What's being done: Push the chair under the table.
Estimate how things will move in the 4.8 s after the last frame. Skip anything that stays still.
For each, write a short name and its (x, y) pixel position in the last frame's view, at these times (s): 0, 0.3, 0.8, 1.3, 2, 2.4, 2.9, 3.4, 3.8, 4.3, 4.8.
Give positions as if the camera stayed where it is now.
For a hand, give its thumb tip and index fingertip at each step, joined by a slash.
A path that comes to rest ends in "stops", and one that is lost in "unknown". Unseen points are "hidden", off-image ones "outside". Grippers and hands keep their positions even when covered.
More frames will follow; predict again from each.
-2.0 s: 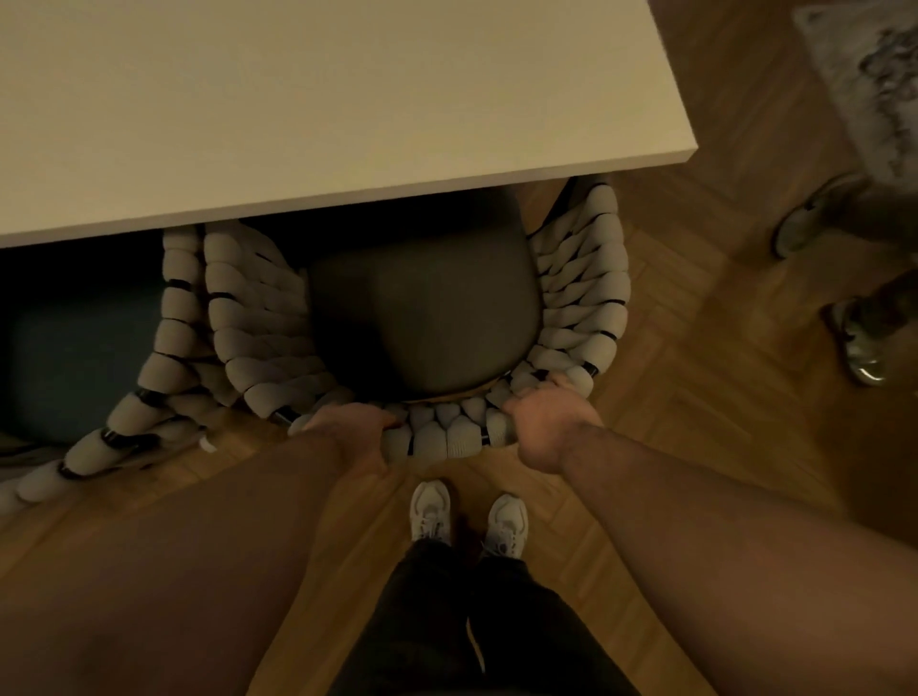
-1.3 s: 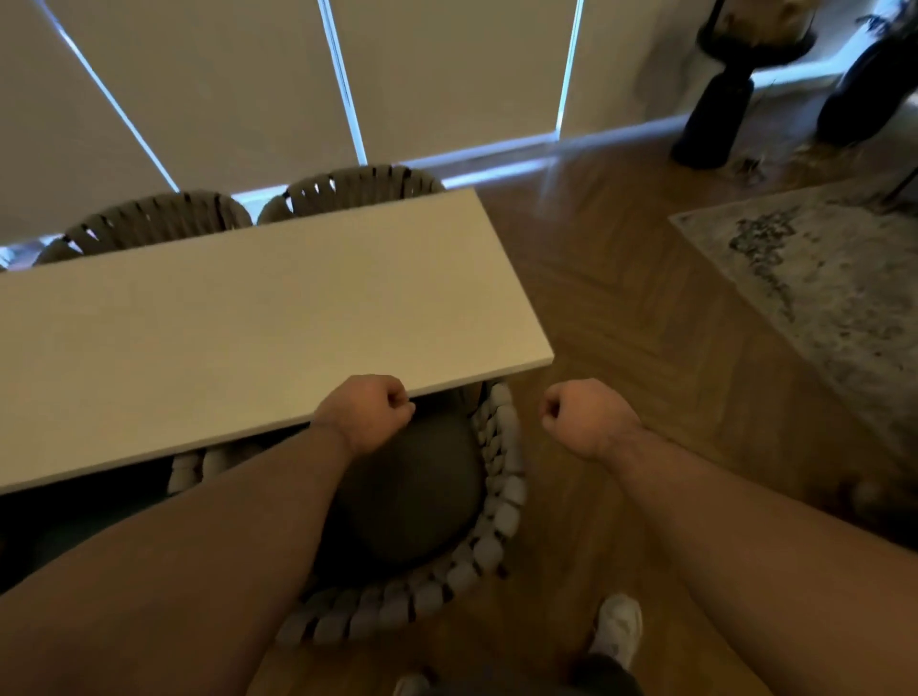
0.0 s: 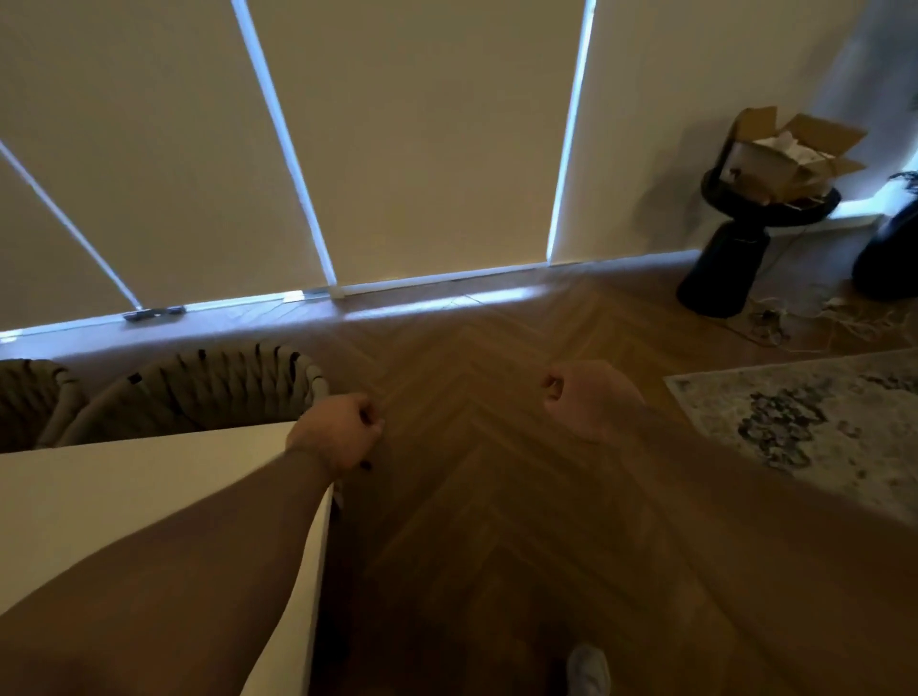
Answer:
woven gray chair with green seat: (201, 395) (201, 395) (201, 395) (201, 395) (201, 395) (201, 395) (201, 395) (223, 395) (221, 408) (246, 405) (247, 407)
left hand: (383, 418)/(375, 424) (410, 350)/(405, 355) (349, 275)/(346, 282) (328, 241)/(328, 246) (238, 292)/(239, 293) (213, 318)/(208, 322) (275, 329)/(272, 338) (287, 343)/(280, 368) (298, 356)/(296, 371) (318, 348)/(320, 361) (321, 351)/(322, 359)
right hand: (549, 389)/(544, 379) (546, 303)/(536, 295) (452, 231)/(443, 229) (402, 186)/(393, 185) (270, 221)/(260, 227) (210, 250)/(201, 261) (204, 298)/(200, 312) (212, 341)/(209, 361) (212, 356)/(221, 376) (234, 357)/(247, 375) (236, 357)/(244, 378)

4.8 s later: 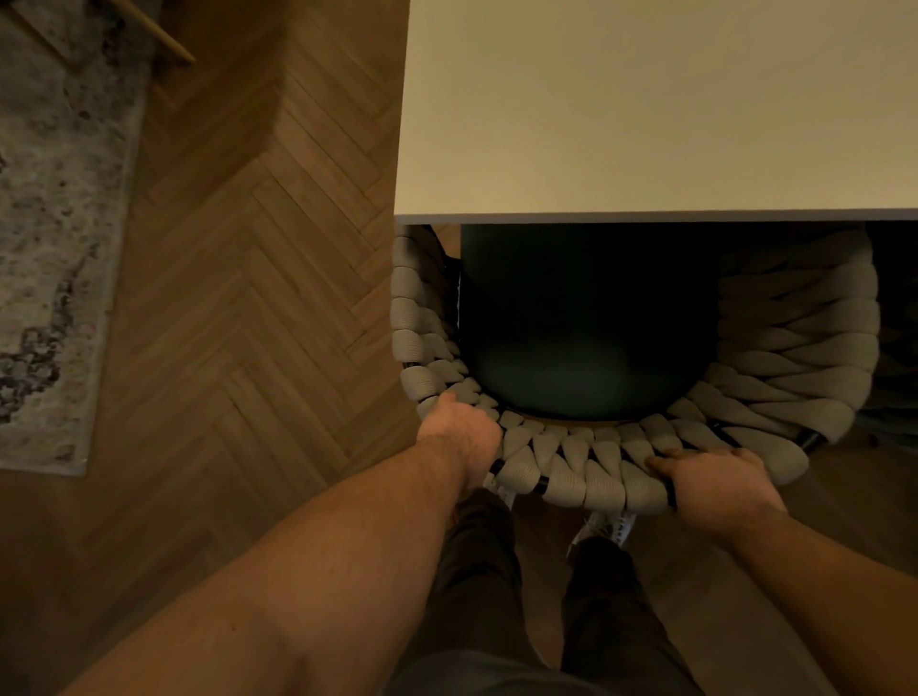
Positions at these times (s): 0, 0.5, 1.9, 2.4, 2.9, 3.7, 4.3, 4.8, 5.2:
woven gray chair with green seat: (610, 359) (608, 353) (627, 313) stops
woven gray chair with gray seat: (898, 330) (898, 330) (898, 330) (898, 330) (898, 330) outside outside outside outside
left hand: (474, 453)/(477, 443) (480, 433)/(488, 421) (690, 435)/(704, 416) outside outside outside outside outside outside
right hand: (670, 489)/(640, 441) (672, 477)/(646, 450) outside/(916, 590) outside outside outside outside outside outside

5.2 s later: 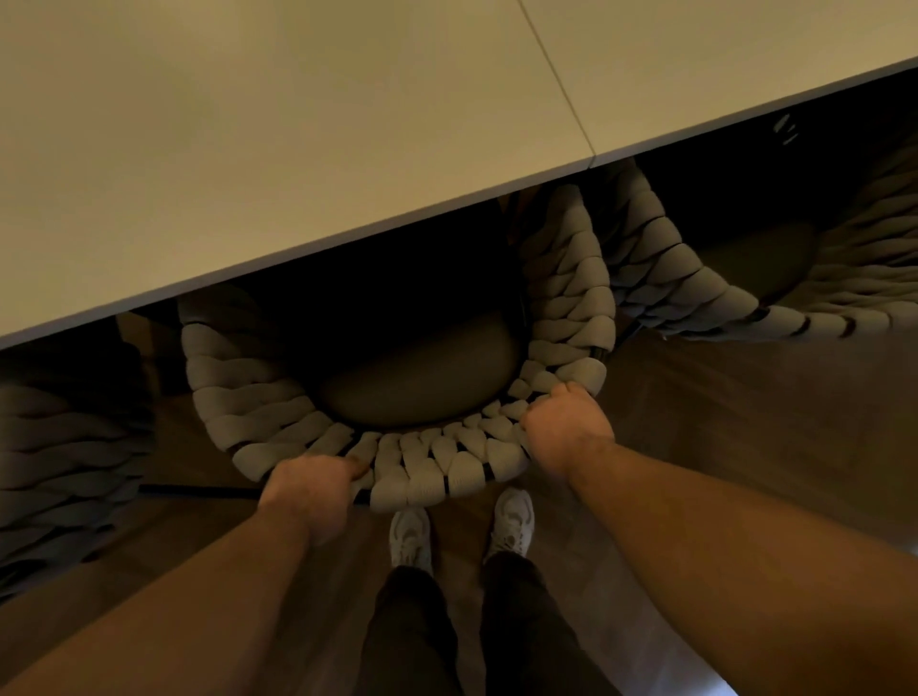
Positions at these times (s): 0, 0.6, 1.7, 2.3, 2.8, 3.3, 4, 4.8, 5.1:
woven gray chair with gray seat: (409, 352) (412, 344) (413, 340) (470, 327) stops
woven gray chair with gray seat: (767, 230) (767, 230) (767, 230) (767, 230) (767, 230) (767, 230) (771, 231) (754, 244) (743, 259)
left hand: (338, 488)/(372, 448) (349, 480)/(377, 436) (405, 503)/(397, 481) (566, 427)/(568, 405) (854, 444)/(844, 396) (841, 371)/(832, 315) (842, 354)/(813, 308) (810, 336)/(785, 329) (786, 365)/(768, 363)
right hand: (542, 434)/(545, 427) (546, 419)/(548, 415) (573, 442)/(542, 404) (802, 493)/(774, 456) outside outside outside outside/(876, 283) (907, 315)/(855, 306)

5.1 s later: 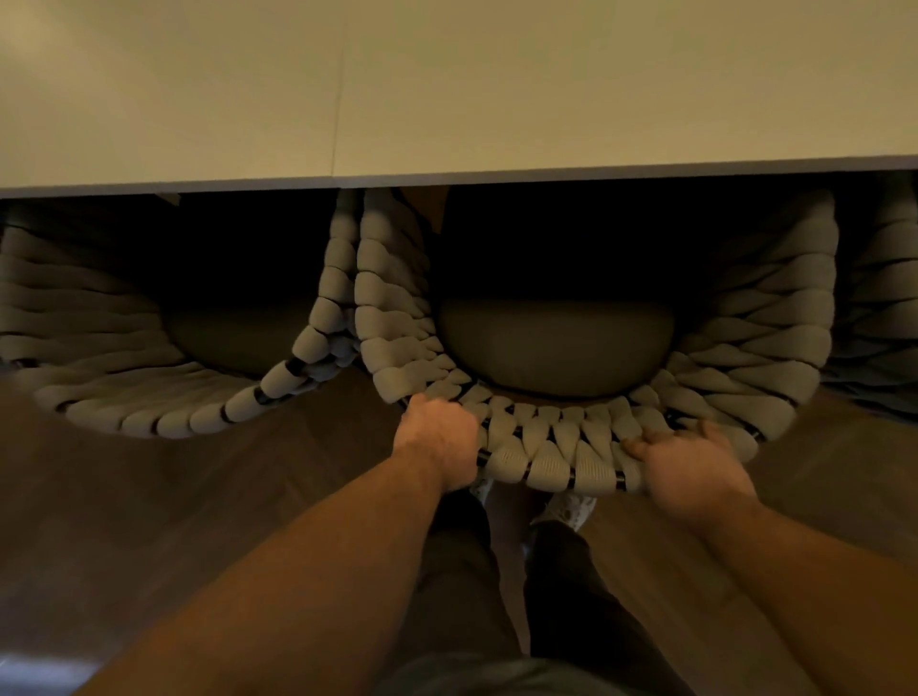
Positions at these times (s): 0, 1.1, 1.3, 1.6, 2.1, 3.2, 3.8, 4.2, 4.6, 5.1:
woven gray chair with gray seat: (581, 333) (549, 305) (540, 298) (518, 287) stops
woven gray chair with green seat: (878, 294) (878, 294) (878, 294) (878, 294) (878, 294) (878, 294) outside outside outside outside
left hand: (465, 455)/(455, 446) (473, 434)/(477, 415) (490, 437)/(491, 427) (541, 461)/(544, 446) (661, 539)/(670, 535) outside outside outside outside outside
right hand: (646, 462)/(618, 429) (651, 449)/(634, 421) (681, 468)/(654, 433) (782, 524)/(765, 510) outside outside outside outside outside outside

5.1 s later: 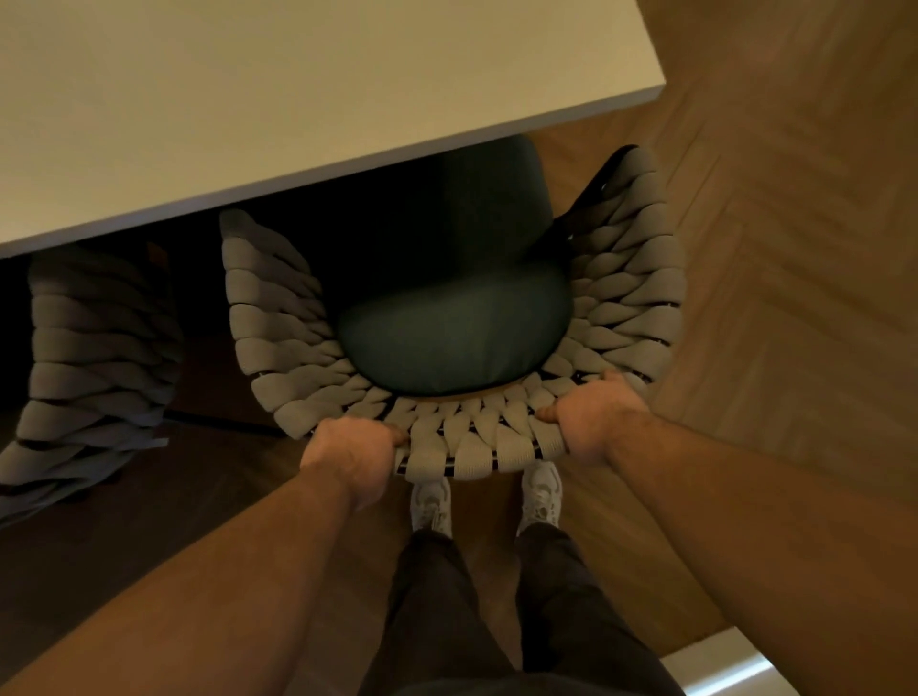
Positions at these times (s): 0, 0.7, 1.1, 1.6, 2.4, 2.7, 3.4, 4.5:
woven gray chair with green seat: (456, 316) (451, 291) (453, 294) (449, 288) (460, 283) stops
left hand: (377, 460)/(412, 427) (407, 419)/(432, 377) (393, 421)/(423, 379) (392, 424)/(419, 389) (544, 323)/(537, 270) (780, 135)/(749, 114) outside outside
right hand: (572, 439)/(538, 409) (585, 380)/(568, 371) (575, 384)/(555, 377) (578, 382)/(561, 367) (823, 297)/(794, 286) outside outside outside

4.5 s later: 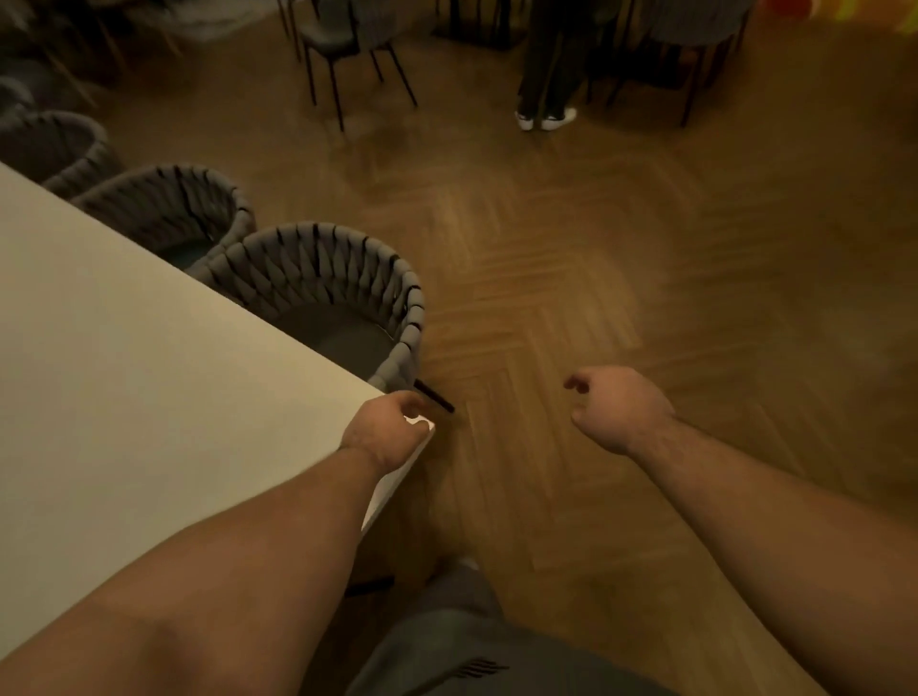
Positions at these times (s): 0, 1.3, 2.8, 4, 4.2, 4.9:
woven gray chair with gray seat: (318, 304) (318, 304) (349, 312) (375, 331) stops
left hand: (426, 421)/(425, 402) (380, 289)/(357, 296) (438, 280)/(435, 287) (466, 305)/(470, 312) (466, 304)/(471, 304) (466, 300)/(467, 318)
right hand: (580, 408)/(564, 383) (408, 205)/(391, 212) (399, 246)/(402, 268) (418, 270)/(412, 284) (419, 271)/(417, 279) (412, 268)/(414, 272)

